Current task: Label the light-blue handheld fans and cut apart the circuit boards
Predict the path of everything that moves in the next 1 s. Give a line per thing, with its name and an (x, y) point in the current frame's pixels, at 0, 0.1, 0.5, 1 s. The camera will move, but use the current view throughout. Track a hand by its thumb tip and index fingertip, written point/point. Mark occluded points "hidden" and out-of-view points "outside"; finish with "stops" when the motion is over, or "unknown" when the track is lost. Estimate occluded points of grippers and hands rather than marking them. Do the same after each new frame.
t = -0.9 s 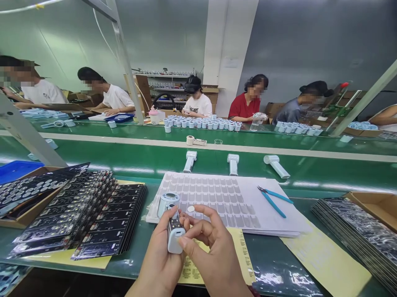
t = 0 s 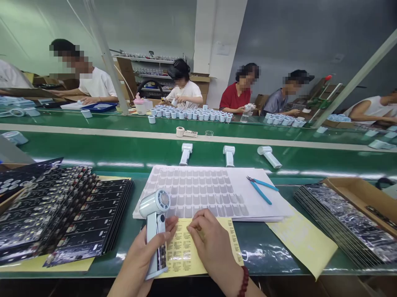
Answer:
light-blue handheld fan: (156, 231) (155, 231) (156, 230) (171, 212)
left hand: (172, 231)/(170, 218) (172, 230)/(170, 218) (172, 225)/(171, 217) (167, 199)/(173, 197)
right hand: (193, 227)/(189, 234) (192, 227)/(191, 235) (191, 230)/(192, 238) (177, 233)/(178, 238)

